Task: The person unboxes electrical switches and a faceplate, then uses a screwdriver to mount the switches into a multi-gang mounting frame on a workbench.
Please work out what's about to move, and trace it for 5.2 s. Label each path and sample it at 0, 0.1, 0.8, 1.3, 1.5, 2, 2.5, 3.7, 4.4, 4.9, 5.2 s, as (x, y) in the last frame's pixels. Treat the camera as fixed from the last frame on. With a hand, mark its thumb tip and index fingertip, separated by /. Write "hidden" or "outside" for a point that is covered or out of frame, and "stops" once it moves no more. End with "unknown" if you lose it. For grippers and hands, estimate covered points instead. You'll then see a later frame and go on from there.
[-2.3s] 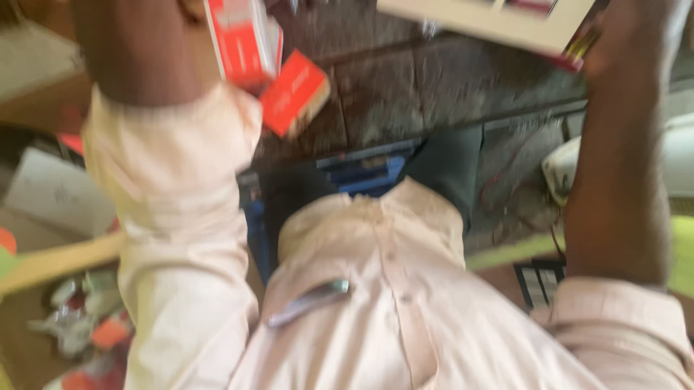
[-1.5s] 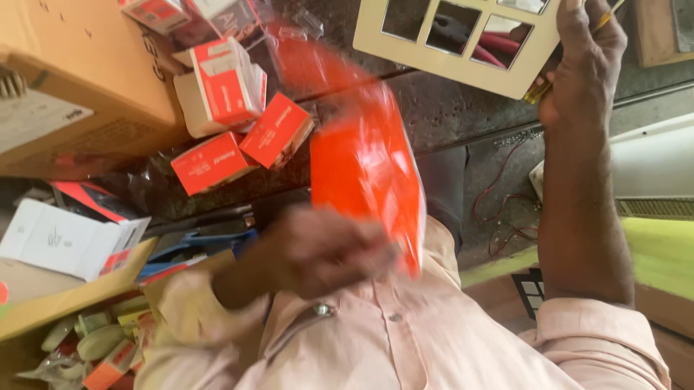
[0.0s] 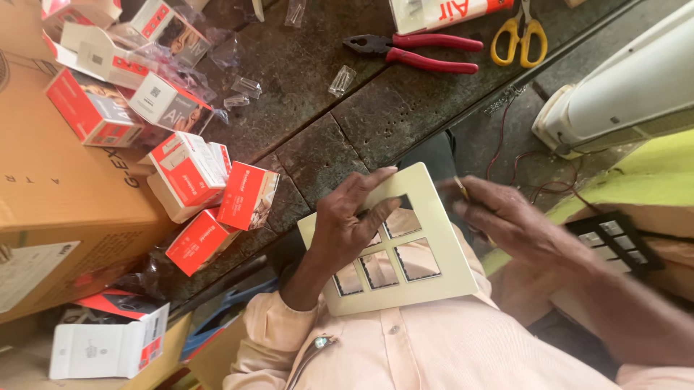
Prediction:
cream switch faceplate: (385, 245) (386, 247) (381, 258) (381, 258) (381, 260) (385, 258) (389, 257) (365, 255) (281, 348) (240, 340) (199, 336)
black mounting frame: hidden hidden hidden hidden hidden hidden hidden hidden (371, 95) (325, 103) (325, 103)
yellow screwdriver: (463, 192) (456, 184) (453, 189) (445, 194) (439, 202) (452, 204) (449, 201) hidden (468, 99) (414, 132) (370, 160)
left hand: (397, 207)/(390, 170) (392, 208)/(386, 170) (369, 213)/(358, 178) (368, 214)/(358, 179) (371, 214)/(362, 178) (386, 215)/(379, 183) (403, 212)/(391, 182) (401, 217)/(389, 192) (272, 280)/(194, 267) (203, 297)/(108, 297) (134, 317)/(37, 340)
right hand: (463, 209)/(441, 188) (460, 202)/(440, 171) (477, 200)/(436, 189) (474, 213)/(434, 192) (478, 218)/(433, 193) (470, 210)/(448, 200) (469, 215)/(455, 199) (431, 204)/(401, 165) (443, 90)/(433, 45) (393, 117)/(387, 87) (343, 222)/(338, 207)

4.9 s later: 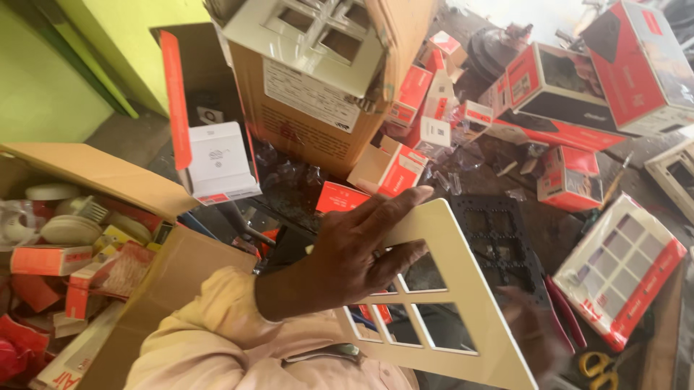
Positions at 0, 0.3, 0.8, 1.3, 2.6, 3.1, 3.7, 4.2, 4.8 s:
cream switch faceplate: (418, 298) (400, 261) (385, 215) (355, 184) (290, 70) hidden hidden (284, 74) (284, 74)
yellow screwdriver: (517, 322) (500, 303) (466, 268) (435, 237) (466, 297) (506, 311) (447, 285) (477, 225) (492, 202)
left hand: (425, 249)/(422, 189) (387, 203)/(372, 148) (340, 326)/(350, 274) (292, 278)/(314, 257) (242, 101)/(265, 75) unknown
right hand: (518, 300)/(534, 285) (425, 301)/(429, 289) (429, 248)/(422, 226) (395, 220)/(390, 194) (455, 269)/(445, 251) (490, 282)/(489, 271) (443, 257)/(450, 249) (464, 206)/(470, 198) (441, 152)/(455, 128)

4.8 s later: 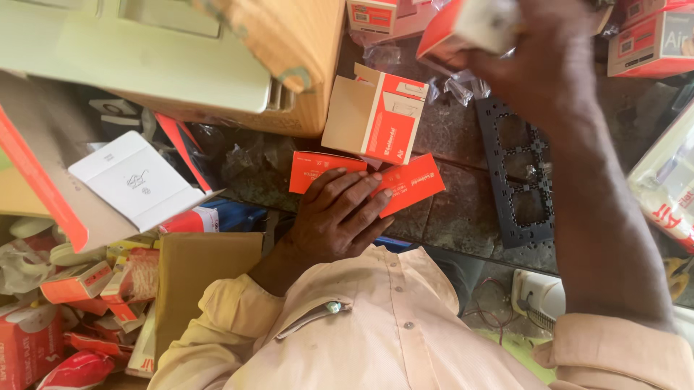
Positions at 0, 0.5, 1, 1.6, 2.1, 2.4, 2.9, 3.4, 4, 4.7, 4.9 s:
yellow screwdriver: (562, 136) (587, 98) (516, 279) hidden hidden hidden hidden hidden hidden hidden hidden
slim red switch box: (468, 32) (536, 56) (527, 249) (527, 283) (518, 307) (502, 305) (514, 314) (520, 315) (529, 321) (521, 315) (512, 310)
left hand: (391, 218)/(388, 189) (407, 216)/(408, 187) (472, 268)/(504, 243) (503, 338)/(511, 280) (480, 316)/(519, 305) (469, 313)/(485, 308) (466, 323)/(474, 333) (475, 374)/(491, 343) outside/(508, 347) (496, 329)/(519, 289) (492, 325)/(513, 280)
right hand: (467, 57)/(488, 4) (581, 50)/(566, 42) (582, 241)/(518, 206) (543, 273)/(496, 246) (515, 275)/(468, 236) (499, 274)/(463, 239) (525, 262)/(470, 239) (529, 263)/(475, 236) (534, 267)/(480, 235) (530, 275)/(492, 230) (523, 272)/(486, 229)

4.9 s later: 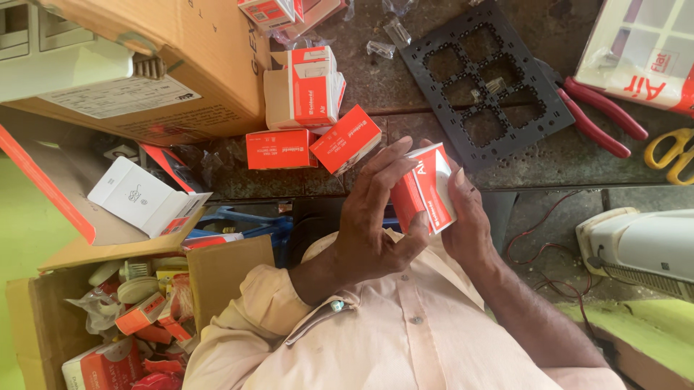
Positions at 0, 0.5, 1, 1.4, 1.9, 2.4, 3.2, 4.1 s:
slim red switch box: (423, 190) (423, 182) (408, 157) (393, 71) (348, 32) stops
wide red switch box: outside outside outside outside outside outside (433, 123) (472, 192)
left hand: (420, 215)/(409, 159) (426, 201)/(410, 133) (431, 195)/(409, 112) (379, 175)/(358, 135) (369, 175)/(350, 141) (374, 181)/(355, 147) (432, 184)/(393, 105) (454, 220)/(451, 178)
right hand: (463, 170)/(430, 150) (448, 171)/(409, 167) (409, 182)/(418, 121) (403, 74)/(419, 41) (353, 26)/(369, 8) outside (431, 199)/(523, 98) (541, 192)/(470, 136)

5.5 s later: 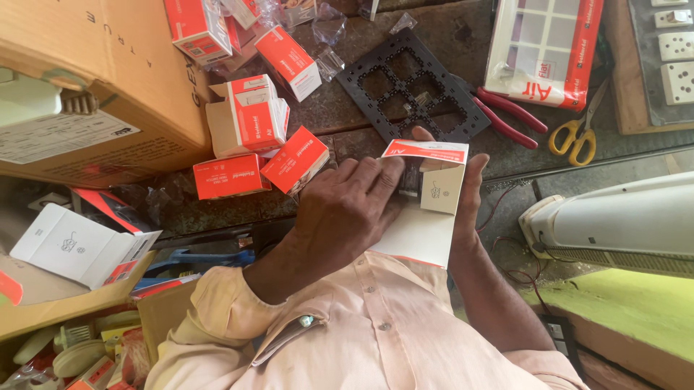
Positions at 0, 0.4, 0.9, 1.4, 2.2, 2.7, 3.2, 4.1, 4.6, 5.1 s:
yellow screwdriver: hidden hidden (406, 230) (394, 239) (453, 166) hidden hidden hidden (433, 182) (435, 185)
wide red switch box: (424, 184) (421, 190) (419, 181) (387, 194) (416, 119) (434, 84) (454, 46) stops
black and white switch module: (409, 182) (382, 179) (342, 175) (336, 204) (330, 181) (344, 188) (357, 198) (355, 204) (358, 202) (360, 205)
clear plastic switch wrapper: hidden hidden (342, 171) (336, 204) (330, 181) (344, 186) (357, 198) (360, 202) (363, 201) (365, 203)
left hand: (400, 204)/(396, 157) (396, 213)/(400, 163) (325, 193)/(323, 145) (335, 182)/(344, 157) (331, 165)/(337, 150) (356, 202)/(345, 167) (366, 213)/(364, 184) (356, 223)/(350, 195) stops
right hand: (486, 156)/(417, 134) (475, 158)/(408, 141) (473, 149)/(410, 134) (437, 158)/(383, 152) (448, 122)/(429, 108) (513, 29)/(521, 19) unknown

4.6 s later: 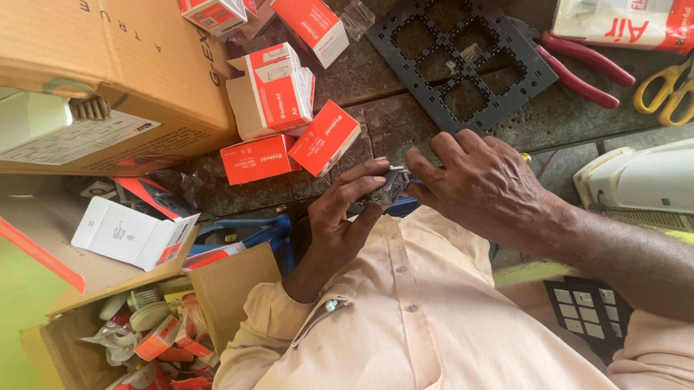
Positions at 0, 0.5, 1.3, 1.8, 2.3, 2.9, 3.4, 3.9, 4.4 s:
yellow screwdriver: (477, 163) (479, 164) (503, 149) hidden hidden (454, 187) (461, 186) (467, 186) hidden
black and white switch module: (389, 186) (392, 189) (394, 184) (413, 193) (368, 158) (394, 176) (405, 194) (397, 197) (410, 187)
clear plastic switch wrapper: (395, 184) (397, 186) (406, 178) (422, 182) (426, 188) (415, 183) (434, 199) (513, 187) (493, 199)
left hand: (387, 204)/(378, 181) (388, 204)/(382, 184) (401, 197)/(386, 171) (407, 215)/(411, 187) (371, 179)/(362, 152) (398, 188)/(393, 155) (415, 211)/(408, 168) (416, 205)/(396, 180) (414, 200)/(405, 165)
right hand: (408, 197)/(412, 155) (411, 193)/(434, 165) (424, 184)/(448, 179) (435, 161)/(457, 181) (448, 201)/(477, 210) (475, 161)/(441, 175) (422, 186)/(422, 173) (465, 181)/(465, 175) (502, 193)/(496, 180)

